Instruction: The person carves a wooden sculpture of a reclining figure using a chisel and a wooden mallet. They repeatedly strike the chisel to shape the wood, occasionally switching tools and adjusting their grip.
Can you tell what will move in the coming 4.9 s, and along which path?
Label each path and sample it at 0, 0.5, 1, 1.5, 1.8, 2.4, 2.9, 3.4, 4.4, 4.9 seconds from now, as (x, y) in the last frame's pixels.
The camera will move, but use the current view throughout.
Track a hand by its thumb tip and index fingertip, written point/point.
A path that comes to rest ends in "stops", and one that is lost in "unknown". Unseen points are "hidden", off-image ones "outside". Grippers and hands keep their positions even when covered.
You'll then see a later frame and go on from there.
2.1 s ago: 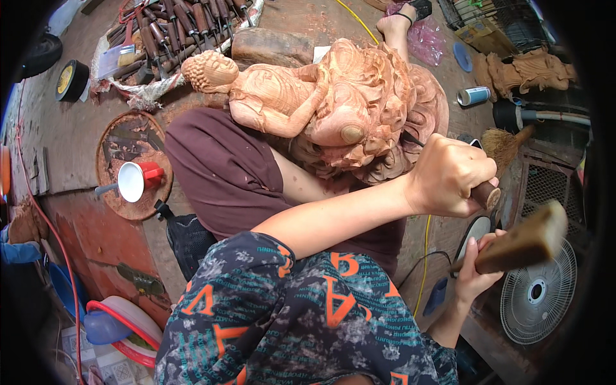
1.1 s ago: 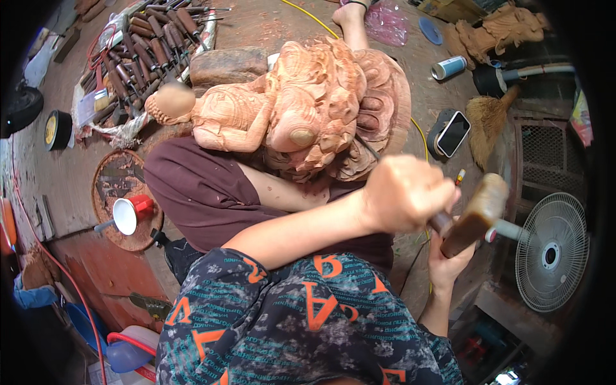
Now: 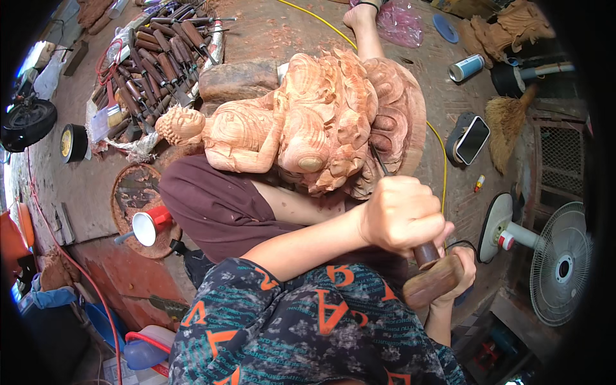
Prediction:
flat wooden mallet with holes: (438, 279) (456, 305) (462, 306) (454, 219) (464, 189) (452, 219) (480, 184) (467, 192) (498, 161) (469, 174)
chisel with dark wooden handle: (399, 204) (394, 207) (396, 203) (352, 198) (340, 171) (346, 150) (351, 133) (361, 130) (381, 122) (357, 166)
left hand: (444, 223)/(424, 225) (437, 231)/(414, 232) (437, 222)/(412, 225) (401, 185)/(389, 185) (378, 153)/(369, 144) (375, 150)/(369, 123) (393, 130)/(390, 119) (373, 122)/(361, 100) (425, 116)/(410, 132) (396, 141)/(396, 133)
right hand: (445, 249)/(461, 256) (446, 253)/(467, 261) (451, 251)/(468, 257) (446, 236)/(467, 216) (449, 231)/(483, 188) (467, 222)/(492, 194) (482, 215)/(510, 186) (487, 207)/(505, 174) (491, 206)/(520, 170) (481, 207)/(505, 173)

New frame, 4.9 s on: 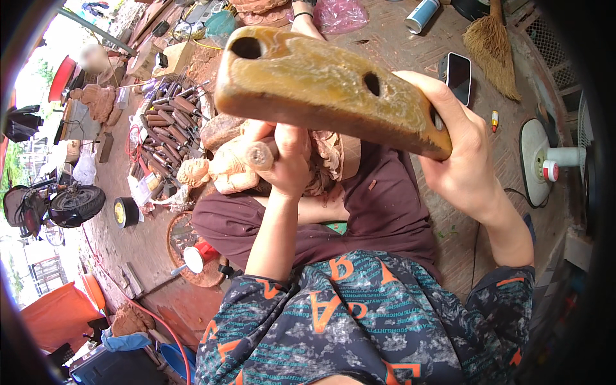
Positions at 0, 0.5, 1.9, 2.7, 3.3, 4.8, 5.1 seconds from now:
carved wooden Buddha sculpture: (245, 159) (245, 159) (245, 159) (245, 159) (245, 159) (279, 140) (281, 138)
flat wooden mallet with holes: (371, 106) (385, 142) (390, 179) (385, 149) (402, 186) (374, 146) (376, 149)
chisel with dark wooden handle: (267, 152) hidden (251, 162) (322, 209) (349, 227) (257, 170) (260, 164)
left hand: (292, 120)/(288, 115) (309, 121)/(310, 116) (270, 129)/(289, 133) (327, 131)/(319, 115) (379, 228)/(375, 214) (268, 152)/(247, 131) (269, 145)/(244, 126)
right hand: (427, 131)/(403, 78) (428, 145)/(406, 108) (380, 205)/(383, 176) (417, 169)/(401, 125) (397, 218)/(398, 188) (360, 139)/(357, 132) (364, 130)/(366, 129)

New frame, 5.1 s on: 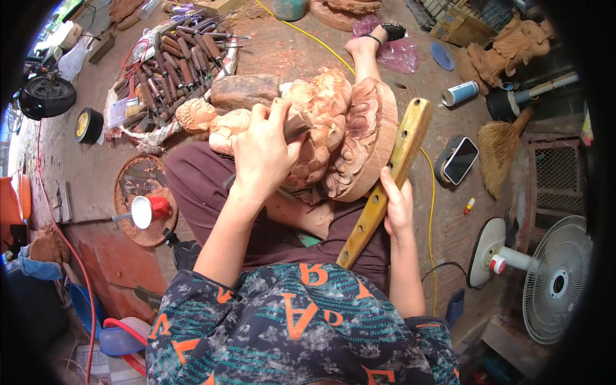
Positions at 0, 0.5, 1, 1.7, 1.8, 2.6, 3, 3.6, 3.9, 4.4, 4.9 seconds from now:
flat wooden mallet with holes: (385, 188) (396, 215) (388, 225) (376, 231) (376, 228) (380, 234) (377, 237) (379, 230) (422, 221) (417, 322) (418, 315)
chisel with dark wooden handle: (269, 146) (268, 158) (188, 93) (218, 54) (218, 54) (218, 54) (218, 54) (218, 54) (218, 54) (218, 54) hidden
chisel with blue-gray collar: hidden hidden hidden hidden hidden hidden (160, 59) (207, 25) (367, 231) (368, 221) (377, 212)
left hand: (298, 135)/(286, 103) (298, 138)/(285, 108) (180, 56)/(185, 58) (120, 266)/(110, 281) (110, 320)/(111, 353) (247, 112)/(255, 110) (167, 63)/(158, 61) (219, 26)/(222, 9) (372, 290)/(373, 275) (367, 269)/(366, 259) (385, 262)/(378, 250)
right hand: (386, 168)/(382, 166) (385, 216)/(385, 202) (378, 220)/(380, 211) (369, 202)/(368, 199) (368, 202)/(367, 197) (374, 201)/(372, 198) (373, 201)/(371, 198) (369, 211)/(372, 202) (402, 237)/(410, 230) (420, 283)/(438, 285) (431, 280)/(440, 285)

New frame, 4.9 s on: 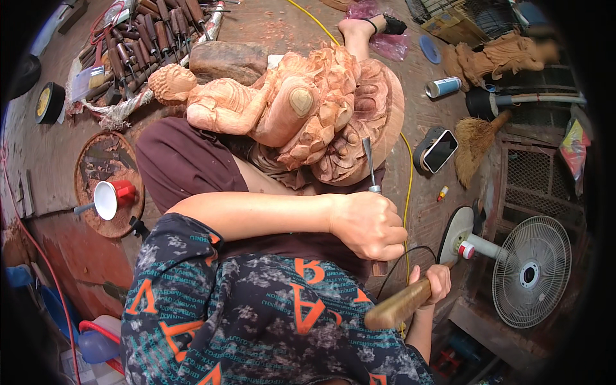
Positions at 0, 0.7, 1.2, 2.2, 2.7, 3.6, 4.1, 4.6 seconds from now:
flat wooden mallet with holes: (409, 299) (432, 301) (445, 298) (472, 273) (482, 256) (467, 263) (491, 272) (503, 244)
chisel with blue-gray collar: (375, 200) (389, 192) (393, 186) (404, 172) (396, 159) (396, 168) (405, 158) (406, 149)
left hand: (382, 250)/(377, 239) (400, 246)/(400, 231) (415, 240)/(412, 227) (445, 219)/(430, 208) (446, 207)/(433, 197) (435, 226)/(431, 209) (454, 200)/(441, 189) (459, 182)/(452, 172)
right hand: (420, 266)/(431, 271) (425, 259)/(438, 263) (429, 253)/(441, 255) (441, 245)/(455, 247) (442, 243)/(468, 233) (436, 244)/(456, 238) (457, 239)/(482, 232) (456, 227)/(481, 215)

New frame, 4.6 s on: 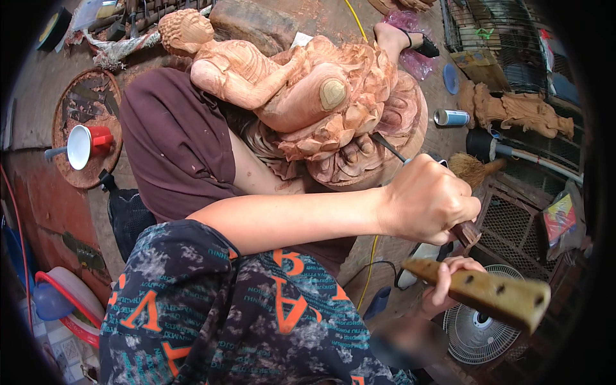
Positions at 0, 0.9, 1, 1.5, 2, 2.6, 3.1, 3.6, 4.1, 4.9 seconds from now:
flat wooden mallet with holes: (476, 289) (486, 268) (477, 277) (461, 243) (479, 254) (477, 265) (430, 281) (428, 307) (430, 287) (429, 294)
chisel with blue-gray collar: (419, 176) (413, 164) (415, 162) (421, 158) (427, 155) (427, 146) (388, 214) (401, 204) (401, 198) (406, 188)
left hand: (458, 225)/(457, 214) (453, 200)/(453, 192) (458, 198)/(454, 190) (472, 201)/(461, 194) (479, 186)/(467, 179) (470, 175)/(464, 168) (400, 270)/(398, 260) (420, 266)/(423, 252) (422, 261)/(429, 246) (431, 252)/(433, 235)
right hand: (437, 261)/(463, 256) (446, 254)/(466, 248) (447, 252)/(465, 250) (422, 243)/(444, 228) (439, 242)/(462, 231) (449, 243)/(466, 238) (393, 270)/(415, 267) (398, 278)/(420, 276) (395, 267)/(412, 266) (399, 270)/(423, 268)

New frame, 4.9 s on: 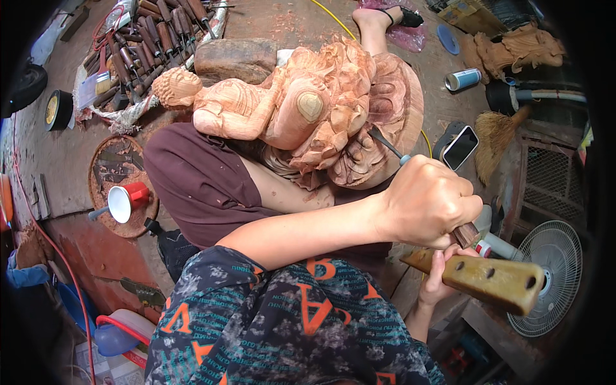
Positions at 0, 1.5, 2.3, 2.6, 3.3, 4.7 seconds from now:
flat wooden mallet with holes: (472, 276) (445, 284) (470, 262) (463, 244) (422, 188) (388, 210)
chisel with blue-gray collar: (414, 173) (406, 192) (431, 180) (419, 176) (360, 215) hidden
left hand: (456, 233)/(451, 216) (433, 247)/(429, 235) (474, 216)/(478, 202) (468, 207)/(468, 190) (418, 232)/(417, 210) (171, 39)/(174, 39)
right hand: (437, 256)/(460, 249) (405, 262)/(430, 251) (437, 252)/(454, 244) (425, 250)/(443, 239) (384, 243)/(396, 225) (371, 230)/(381, 206)

